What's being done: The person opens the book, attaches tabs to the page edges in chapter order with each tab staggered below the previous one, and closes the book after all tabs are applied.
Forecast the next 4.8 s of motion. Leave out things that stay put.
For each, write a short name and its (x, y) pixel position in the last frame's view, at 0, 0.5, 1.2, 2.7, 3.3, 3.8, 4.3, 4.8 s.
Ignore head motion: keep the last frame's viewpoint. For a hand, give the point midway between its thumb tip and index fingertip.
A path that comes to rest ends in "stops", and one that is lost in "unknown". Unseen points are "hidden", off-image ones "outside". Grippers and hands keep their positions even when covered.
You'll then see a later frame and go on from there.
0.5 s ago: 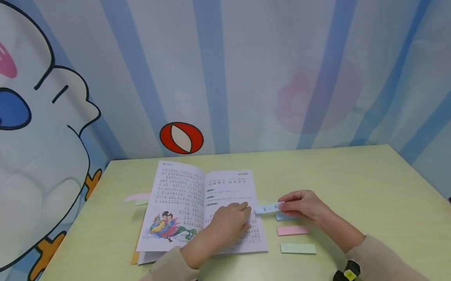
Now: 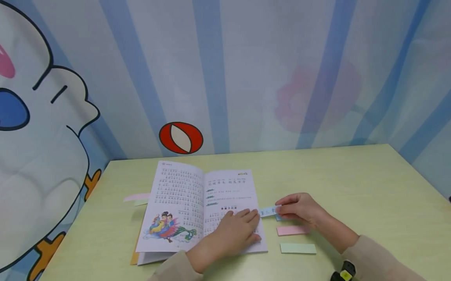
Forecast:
left hand: (258, 219) (259, 221) (261, 219) (252, 218) (194, 198) (152, 211) (151, 218) (151, 220)
right hand: (270, 201) (271, 202) (272, 202) (273, 200) (273, 196) (250, 199) (227, 204) (211, 209)

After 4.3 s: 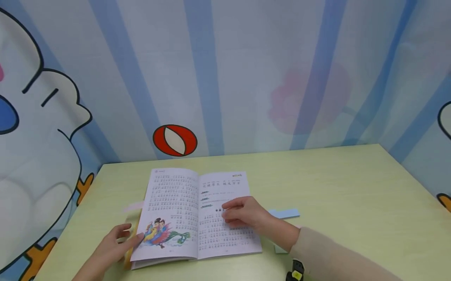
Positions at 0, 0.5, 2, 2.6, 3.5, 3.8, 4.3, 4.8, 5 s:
illustrated children's book: (197, 216) (198, 216) (197, 215) (197, 211) (207, 208) (213, 208) (220, 208) (222, 206) (224, 208)
left hand: (145, 221) (145, 224) (146, 219) (155, 208) (193, 191) (202, 189) (220, 199) (230, 210) (231, 217)
right hand: (222, 205) (206, 211) (198, 216) (196, 207) (195, 194) (200, 192) (220, 187) (235, 189) (242, 193)

